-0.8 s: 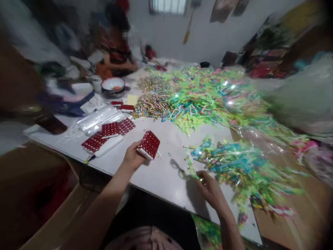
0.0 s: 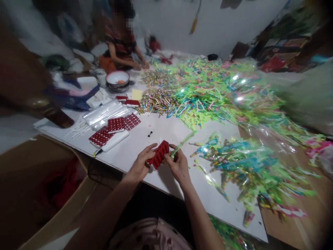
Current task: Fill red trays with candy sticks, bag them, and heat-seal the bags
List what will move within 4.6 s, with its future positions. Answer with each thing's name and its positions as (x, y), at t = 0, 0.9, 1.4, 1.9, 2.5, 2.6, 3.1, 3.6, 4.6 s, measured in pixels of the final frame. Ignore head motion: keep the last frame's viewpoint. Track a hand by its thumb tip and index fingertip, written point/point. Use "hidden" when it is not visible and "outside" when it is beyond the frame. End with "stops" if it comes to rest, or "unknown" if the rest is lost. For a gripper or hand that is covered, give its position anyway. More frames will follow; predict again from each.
red perforated tray: (159, 155) (158, 153) (158, 152) (152, 159) (153, 157) (153, 157) (155, 156) (154, 151) (162, 161)
green wrapped candy stick: (181, 144) (172, 149) (167, 152) (165, 154) (163, 156) (163, 157) (158, 145) (162, 151) (183, 158)

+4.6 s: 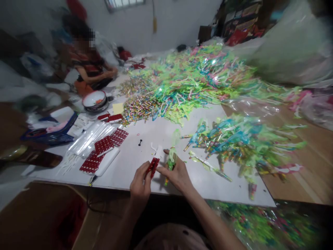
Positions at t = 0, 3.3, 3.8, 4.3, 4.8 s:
red perforated tray: (153, 167) (93, 170) (152, 176) (176, 170) (179, 168)
green wrapped candy stick: (172, 156) (162, 145) (155, 132) (203, 161) (207, 194)
left hand: (149, 174)/(151, 164) (75, 175)/(78, 173) (142, 165)/(143, 165) (171, 155)/(170, 152) (180, 173)/(178, 159)
right hand: (158, 167)/(163, 152) (162, 152)/(160, 147) (146, 135)/(147, 136) (187, 172)/(187, 164) (189, 184)/(186, 182)

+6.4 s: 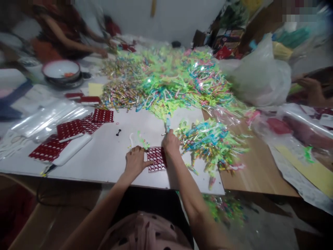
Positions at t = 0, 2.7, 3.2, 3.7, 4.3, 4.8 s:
red perforated tray: (156, 159) hidden (155, 154) (156, 151) (154, 153) (153, 150)
blue wrapped candy stick: (168, 127) (134, 144) (139, 139) stops
yellow-green wrapped candy stick: (183, 162) (183, 162) (177, 161) (166, 154) (142, 143) (142, 143)
left hand: (153, 158)/(145, 151) (147, 159)/(147, 159) (152, 160)/(146, 152) (152, 162)/(148, 151) (152, 162)/(148, 152) unknown
right hand: (171, 137)/(171, 132) (123, 157)/(124, 152) (193, 168)/(191, 165) (155, 158)/(152, 155) (167, 140)/(166, 138) unknown

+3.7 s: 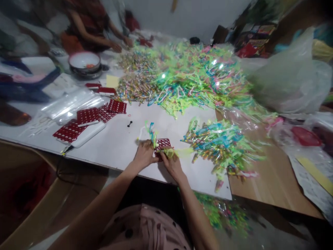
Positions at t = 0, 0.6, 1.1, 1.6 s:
yellow-green wrapped candy stick: (174, 151) (153, 137) stops
right hand: (162, 155)/(158, 152) (176, 139)/(174, 137) unknown

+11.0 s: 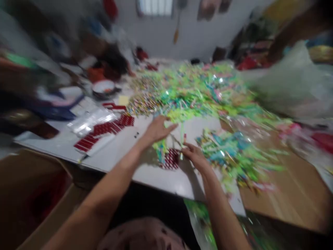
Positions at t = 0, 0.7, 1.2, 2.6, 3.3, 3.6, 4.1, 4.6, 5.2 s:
green wrapped candy stick: (182, 141) (183, 158) hidden hidden hidden hidden hidden hidden hidden
green wrapped candy stick: hidden hidden hidden hidden hidden hidden hidden (185, 145) (183, 158)
left hand: (177, 128)/(172, 122) (176, 131)/(174, 132) (180, 133)/(175, 131) (178, 131)/(175, 132) (181, 131)/(175, 128) (152, 136)/(152, 134) (161, 163)/(161, 165) (162, 161)/(162, 163) (165, 160)/(164, 159)
right hand: (184, 152)/(183, 148) (173, 159)/(172, 160) (183, 154)/(181, 151) (171, 163)/(170, 162) (219, 142)/(217, 142) (219, 142)/(215, 140) (200, 143)/(196, 144) (189, 155)/(190, 154) (171, 160)/(174, 163)

